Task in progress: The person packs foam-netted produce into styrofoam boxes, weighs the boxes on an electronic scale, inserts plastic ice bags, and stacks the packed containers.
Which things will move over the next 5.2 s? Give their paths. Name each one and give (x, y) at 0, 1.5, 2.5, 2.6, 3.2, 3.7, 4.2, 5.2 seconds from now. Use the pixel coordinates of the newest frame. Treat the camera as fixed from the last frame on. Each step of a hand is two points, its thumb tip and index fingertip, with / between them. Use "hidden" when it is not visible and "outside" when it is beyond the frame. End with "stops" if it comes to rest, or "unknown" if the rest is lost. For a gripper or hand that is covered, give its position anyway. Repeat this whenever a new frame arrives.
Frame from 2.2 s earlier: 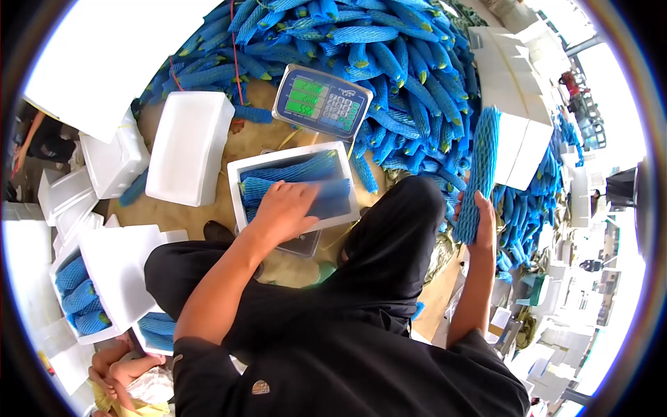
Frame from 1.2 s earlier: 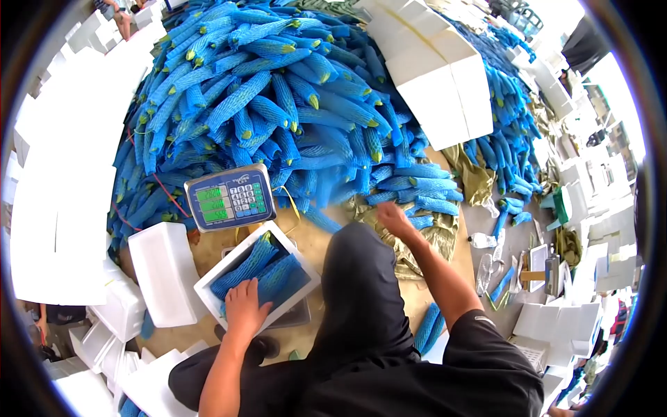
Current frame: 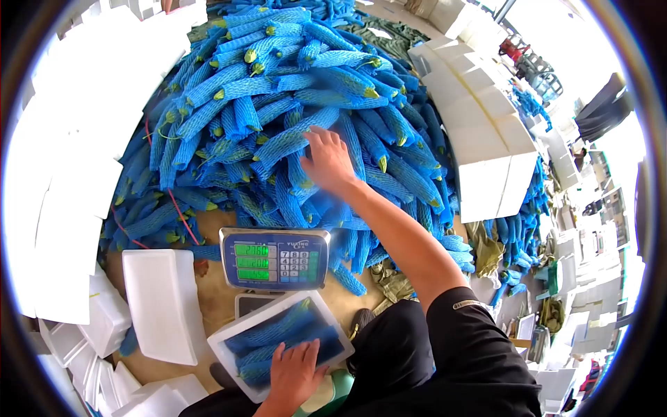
gourd in blue foam net: (340, 99) (326, 123) (262, 358) (262, 359) (273, 345) (278, 346) (276, 340) (275, 337)
left hand: (324, 369)/(317, 343) (332, 375)/(328, 351) (349, 396)/(348, 389) (345, 399)/(344, 391) (338, 401)/(331, 384) (278, 361)/(260, 345) (264, 344)/(251, 332) (264, 344)/(257, 330)
right hand: (304, 159)/(308, 133) (375, 172)/(345, 175) (284, 373)/(274, 354) (292, 377)/(283, 356) (317, 357)/(316, 335) (293, 359)/(307, 330) (283, 344)/(303, 321) (288, 335)/(297, 312)

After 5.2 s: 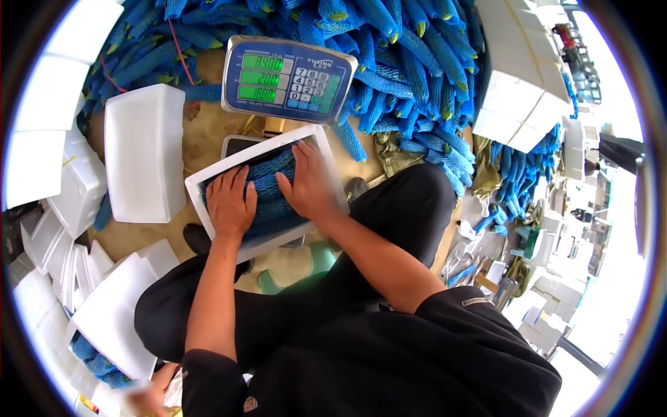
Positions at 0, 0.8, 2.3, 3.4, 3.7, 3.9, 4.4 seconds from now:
gourd in blue foam net: (265, 179) (267, 178) (270, 193) stops
left hand: (251, 184)/(245, 167) (244, 184)/(234, 176) (139, 360)/(143, 331) (226, 246)/(214, 226) (226, 247)/(213, 225) (217, 251)/(196, 225) (233, 255)/(241, 236)
right hand: (281, 175)/(298, 147) (282, 173)/(292, 147) (409, 207)/(421, 184) (256, 255)/(243, 224) (258, 255)/(246, 230) (260, 256)/(246, 233) (260, 251)/(252, 230)

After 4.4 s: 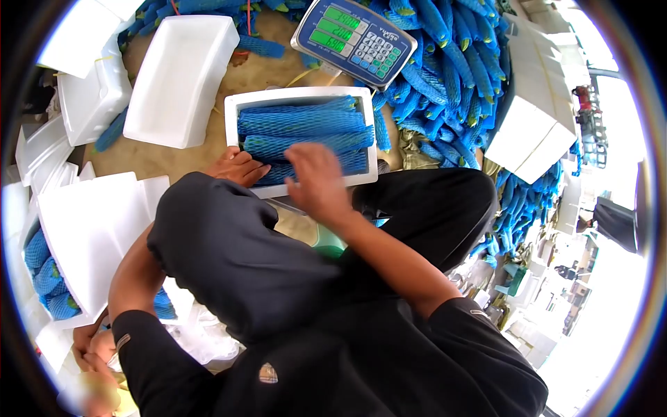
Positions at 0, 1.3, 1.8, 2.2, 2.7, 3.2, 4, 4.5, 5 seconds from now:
gourd in blue foam net: (306, 143) (306, 143) (291, 153) (296, 147) stops
left hand: (252, 186)/(269, 166) (251, 184)/(268, 155) (254, 195)/(272, 152) (260, 187)/(273, 137) (264, 195)/(274, 137) (265, 195)/(277, 137) (264, 176)/(266, 140) (251, 166)/(264, 140) (257, 162)/(264, 139)
right hand: (289, 182)/(291, 152) (301, 182)/(297, 155) (307, 170)/(302, 144) (304, 148)/(309, 133) (322, 124)/(330, 104) (330, 119)/(341, 100) (319, 140)/(322, 120) (297, 161)/(287, 134) (296, 165)/(288, 135)

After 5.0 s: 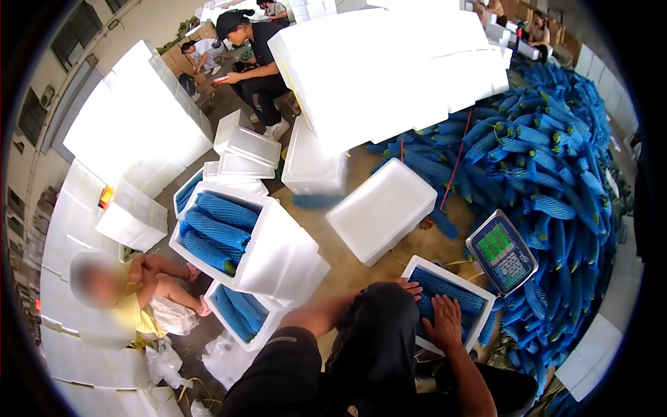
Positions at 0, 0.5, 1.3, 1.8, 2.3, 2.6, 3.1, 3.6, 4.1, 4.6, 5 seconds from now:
gourd in blue foam net: (429, 305) (429, 305) (429, 305) (429, 305) (437, 312) (431, 317) (432, 264) (303, 337) (193, 371) (209, 320) (206, 315)
styrofoam box of netted gourds: (446, 305) (445, 307) (435, 308) (436, 309) (439, 309) (438, 311) (433, 262) (314, 331) (200, 367) (219, 317) (215, 314)
left hand: (406, 305)/(419, 294) (381, 295)/(384, 288) (371, 300)/(374, 296) (369, 297)/(370, 294) (371, 301)/(372, 297) (375, 302)/(377, 297) (380, 241)/(385, 224) unknown
right hand: (427, 321)/(435, 300) (470, 335)/(473, 329) (486, 332)/(489, 330) (479, 336)/(484, 334) (469, 329)/(476, 325) (458, 343)/(463, 339) (468, 316)/(468, 322) unknown

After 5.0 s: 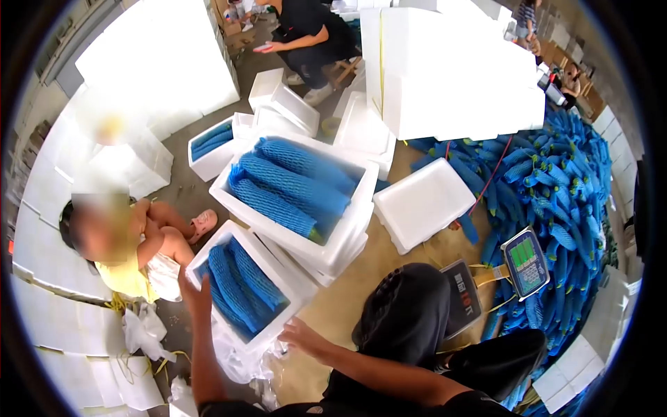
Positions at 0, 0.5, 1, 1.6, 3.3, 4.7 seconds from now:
left hand: (207, 282)/(187, 270) (228, 303)/(235, 297) (223, 300)/(216, 297) (476, 285)/(483, 266) (476, 296)/(475, 278) (455, 333)/(459, 317)
right hand: (278, 338)/(281, 319) (285, 355)/(279, 333) (485, 351)/(473, 313) (520, 332)/(524, 315) (519, 315)/(513, 311) (509, 313)/(504, 310)

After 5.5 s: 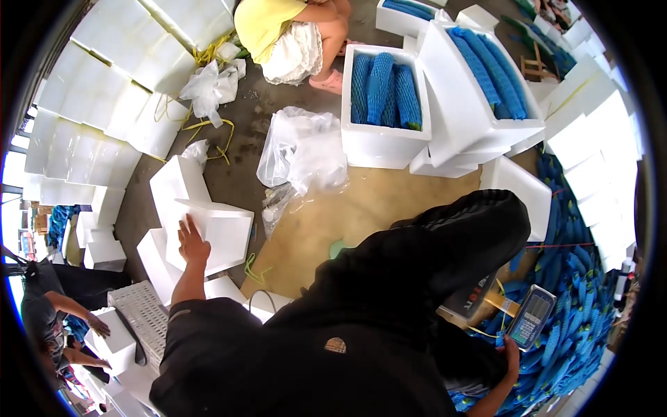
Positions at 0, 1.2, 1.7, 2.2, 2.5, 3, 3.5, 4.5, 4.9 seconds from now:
empty white styrofoam box: (214, 237) (553, 245) (533, 304) (495, 303) (485, 303) (472, 289) (479, 305) (479, 305) (479, 297)
white plastic bag: (302, 149) (302, 149) (302, 145) (264, 124) (265, 91) (591, 196) (538, 298) (433, 292) (446, 299)
left hand: (203, 241)/(186, 215) (473, 88)/(480, 76) (295, 157)/(291, 154) (236, 80)/(244, 81) outside unknown
right hand: (507, 338)/(502, 337) (547, 342)/(549, 332) (528, 374)/(524, 368) (505, 347)/(503, 347) (498, 349)/(494, 355) (457, 330)/(447, 339) (523, 311)/(521, 290) (443, 302)/(450, 295) (480, 310)/(486, 304)

